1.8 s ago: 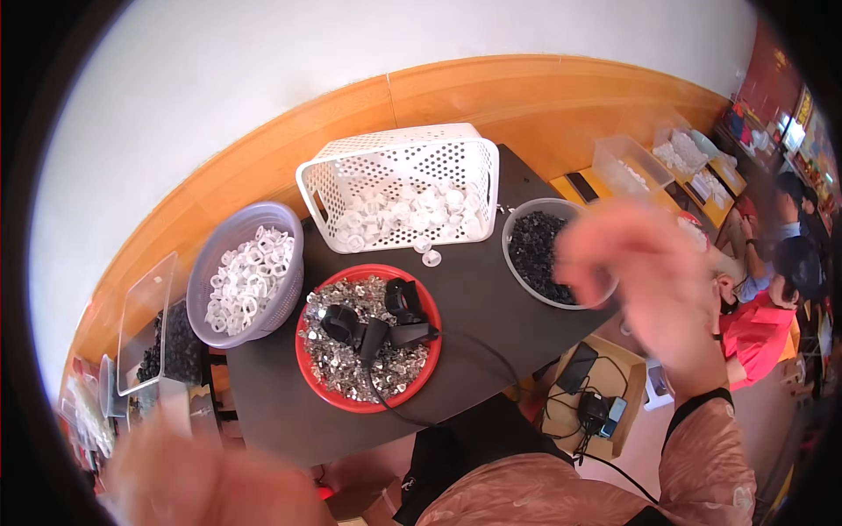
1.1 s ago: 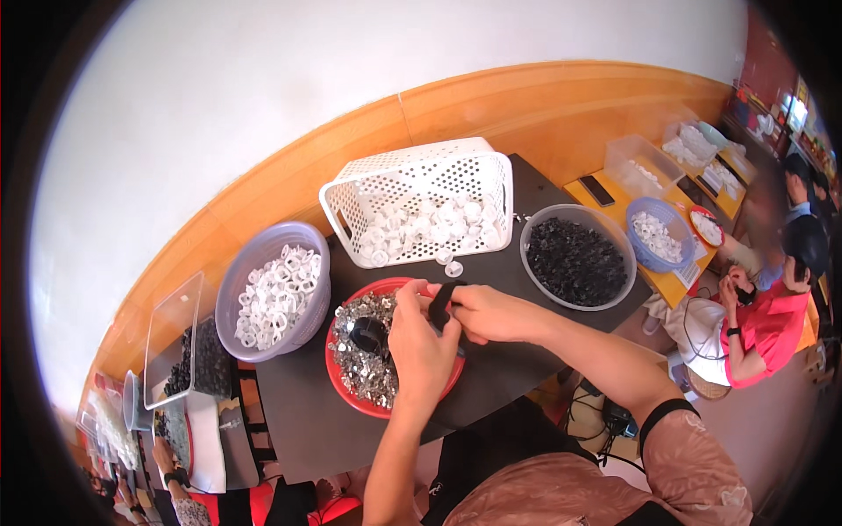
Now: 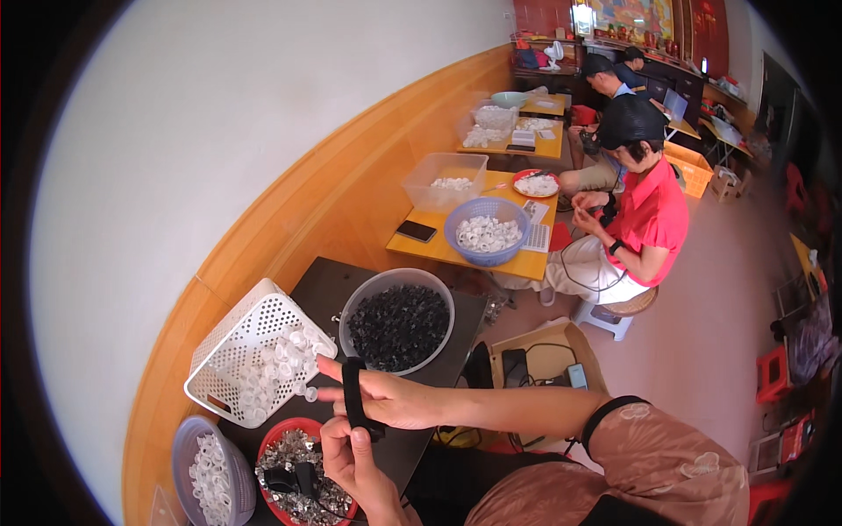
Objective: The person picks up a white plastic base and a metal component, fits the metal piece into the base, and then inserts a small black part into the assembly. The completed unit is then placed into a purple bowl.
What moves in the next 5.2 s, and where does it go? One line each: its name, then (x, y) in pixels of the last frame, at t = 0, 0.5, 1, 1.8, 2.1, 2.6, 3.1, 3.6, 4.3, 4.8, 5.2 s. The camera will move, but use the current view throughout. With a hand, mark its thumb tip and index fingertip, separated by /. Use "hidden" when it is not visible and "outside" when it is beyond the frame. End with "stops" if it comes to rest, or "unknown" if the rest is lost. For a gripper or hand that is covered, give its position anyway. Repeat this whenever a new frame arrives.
left hand: (357, 428)/(356, 427) (358, 424)/(362, 421) (412, 415)/(414, 417) (374, 458)/(357, 441) (296, 515)/(293, 508) (269, 485)/(278, 475) (327, 524)/(296, 493) (351, 502)/(309, 484) (287, 480)/(261, 484) (294, 437)/(263, 425) (284, 464)/(261, 457)
right hand: (339, 413)/(322, 360) (333, 410)/(297, 364) (320, 350)/(319, 311) (310, 358)/(311, 354) (331, 391)/(337, 385) (350, 461)/(344, 449) (338, 507)/(287, 479) (350, 512)/(304, 483) outside/(319, 518) outside outside

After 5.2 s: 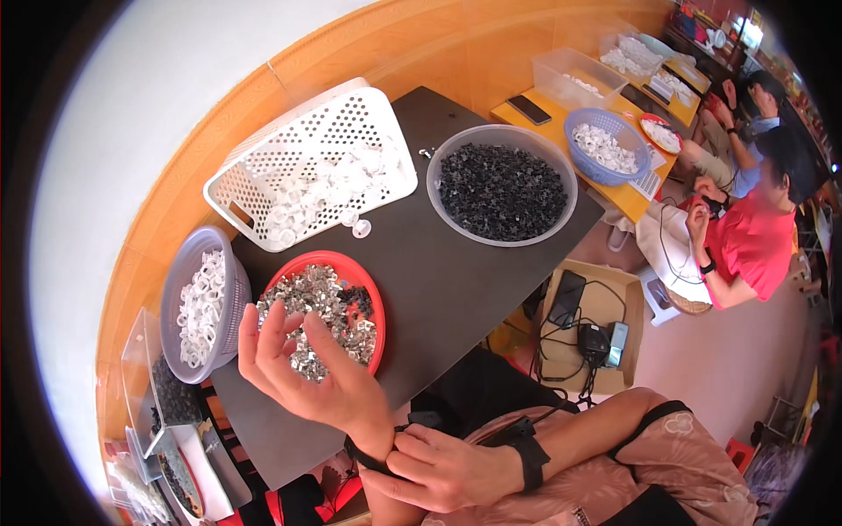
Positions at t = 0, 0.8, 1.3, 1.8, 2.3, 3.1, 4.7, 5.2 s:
red plate of metal parts: (320, 322) (320, 322) (332, 331) stops
round white plastic base: (360, 229) (360, 229) (360, 229) (360, 229) (360, 229) (367, 231) (406, 411) (444, 401)
left hand: (305, 320)/(275, 305) (352, 398)/(347, 392) (370, 401)/(358, 400) (372, 404)/(358, 402) (370, 408)/(356, 407) (369, 404)/(354, 402) (391, 429)/(367, 401) (451, 426)/(417, 386)
right hand: (409, 480)/(366, 463) (506, 250)/(501, 234) (344, 313)/(321, 293) (328, 313)/(293, 304) (306, 307)/(290, 307) (371, 226)/(370, 223) (405, 400)/(391, 408) (446, 389)/(430, 398)

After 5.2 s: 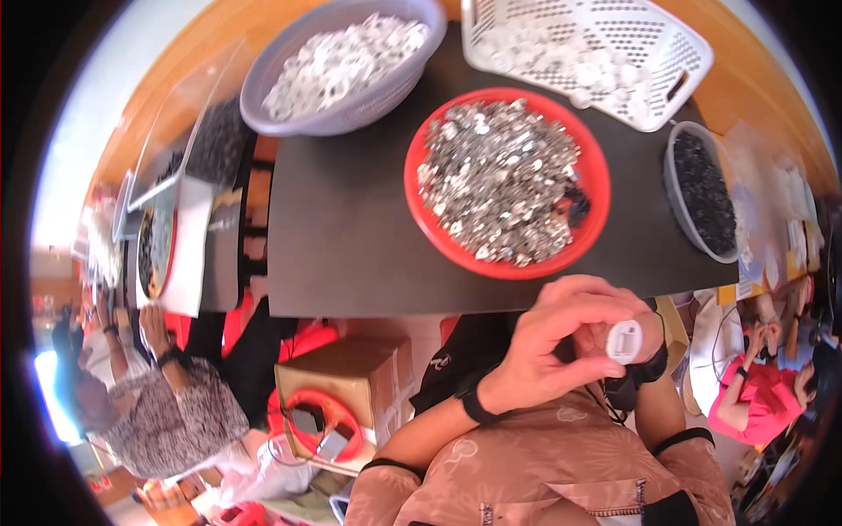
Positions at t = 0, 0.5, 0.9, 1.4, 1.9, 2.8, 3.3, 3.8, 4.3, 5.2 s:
round white plastic base: (625, 341) (555, 354) (434, 199) (507, 251) (502, 249) (562, 247) hidden hidden hidden (523, 245)
left hand: (616, 370)/(625, 311) (552, 374)/(544, 315) (381, 200)/(423, 173) (478, 251)/(493, 226) (470, 245)/(494, 226) (538, 230)/(546, 222) (547, 238)/(555, 240) (565, 239)/(561, 250) (578, 269)/(572, 282) (520, 247)/(529, 216)
right hand: (614, 328)/(579, 324) (563, 366)/(565, 368) (607, 233)/(611, 231) (587, 172)/(587, 172) (537, 187)/(540, 185) (565, 216)/(554, 215) (578, 234)/(577, 222) (588, 235)/(590, 229) (599, 270)/(607, 267) (596, 256)/(591, 249)

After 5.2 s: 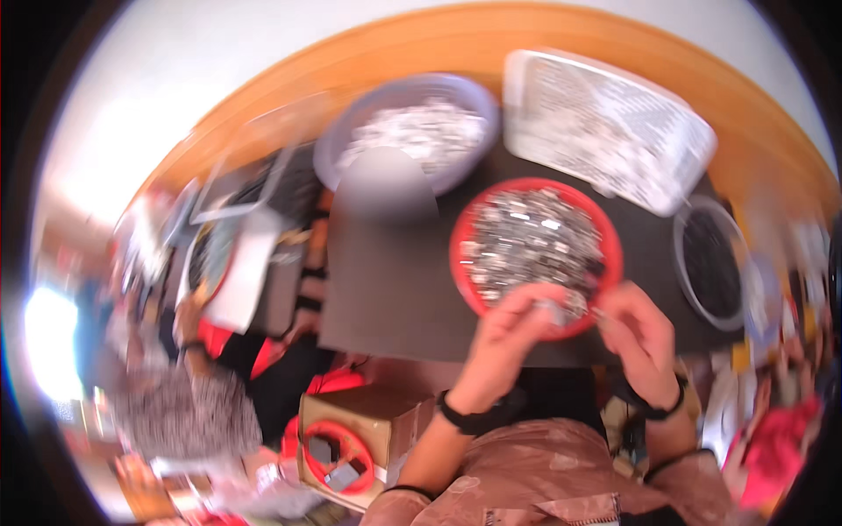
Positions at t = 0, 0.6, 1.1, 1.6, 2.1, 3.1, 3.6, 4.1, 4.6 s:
round white plastic base: (550, 312) (548, 308) (545, 306) (546, 306) (553, 304) (541, 313) (526, 310) stops
small metal clip: hidden (557, 301) (552, 301) (553, 306) (555, 305) (540, 315) (525, 311) stops
left hand: (548, 313)/(557, 290) (540, 321)/(540, 281) (532, 314)/(539, 289) (531, 310)/(540, 285) (545, 311)/(551, 282) (529, 311)/(541, 290) (518, 309)/(529, 289) (521, 308)/(529, 288) (527, 308)/(536, 290)
right hand: (606, 323)/(603, 318) (573, 318)/(571, 309) (568, 327)/(561, 310) (578, 317)/(578, 305) (566, 305)/(572, 298) (571, 317)/(572, 311) (607, 272)/(607, 272) (604, 279)/(605, 282) (603, 279)/(605, 283)

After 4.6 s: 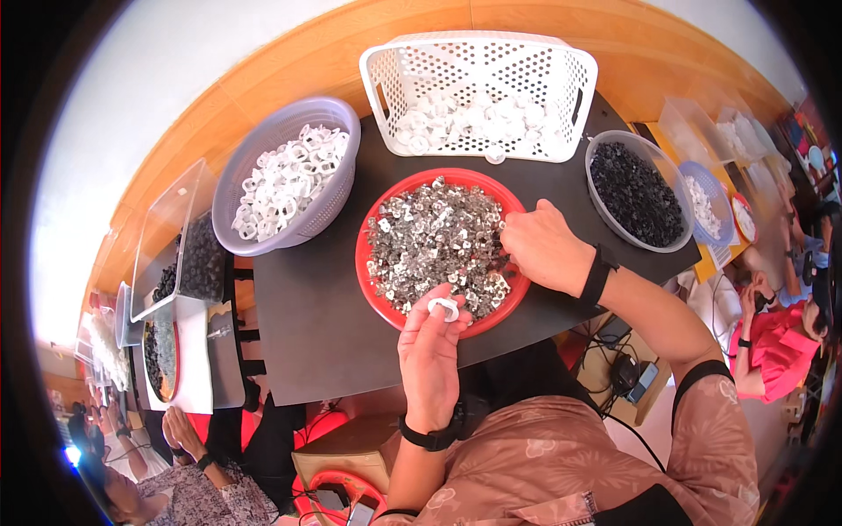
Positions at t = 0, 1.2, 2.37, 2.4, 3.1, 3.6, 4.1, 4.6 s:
round white plastic base: (443, 309) (459, 314) (446, 321) (446, 322) (463, 311) (471, 303) (466, 307) (481, 307)
small metal clip: (443, 312) hidden hidden hidden (463, 311) hidden hidden hidden
small black plastic part: hidden (485, 281) (472, 294) (472, 295) (478, 305) (477, 306) (474, 314) hidden
left hand: (437, 308)/(442, 287) (474, 291)/(477, 278) (460, 302)/(461, 300) (462, 303)/(463, 302) (437, 304)/(461, 274) (453, 311)/(467, 285) (455, 319)/(455, 294) (486, 319)/(475, 298)
right hand: (514, 247)/(518, 250) (497, 281)/(509, 277) (492, 296)/(492, 287) (493, 298)/(493, 288) (491, 312)/(499, 304) (492, 312)/(501, 304) (488, 321)/(497, 313) (495, 324)/(499, 307)

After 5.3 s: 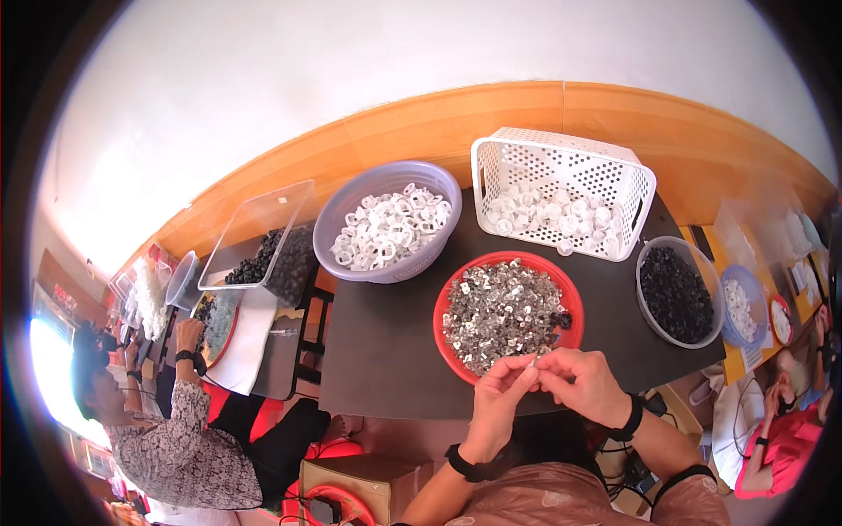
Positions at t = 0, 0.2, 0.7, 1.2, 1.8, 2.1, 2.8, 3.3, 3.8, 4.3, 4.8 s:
round white plastic base: (534, 363) (520, 352) hidden hidden hidden hidden hidden hidden hidden hidden hidden
round white plastic base: (564, 247) (564, 247) (564, 247) (564, 247) (564, 247) (564, 247) (564, 247) (564, 247) (564, 247) (564, 250) (571, 273)
left hand: (532, 372)/(535, 358) (511, 347)/(514, 334) (607, 391)/(604, 341) (616, 390)/(614, 355) (614, 376)/(614, 371) (622, 381)/(620, 379) (625, 370)/(627, 348) (606, 377)/(607, 354) (435, 364)/(449, 351) outside (529, 280)/(544, 265)
right hand: (541, 378)/(542, 370) (562, 359)/(561, 348) (593, 311)/(592, 300) (595, 253)/(597, 252) (584, 266)/(586, 260) (581, 276)/(583, 271) (610, 243)/(602, 233) (632, 276)/(635, 264) (612, 311)/(616, 302) (566, 251)/(562, 248) (578, 278)/(570, 262)

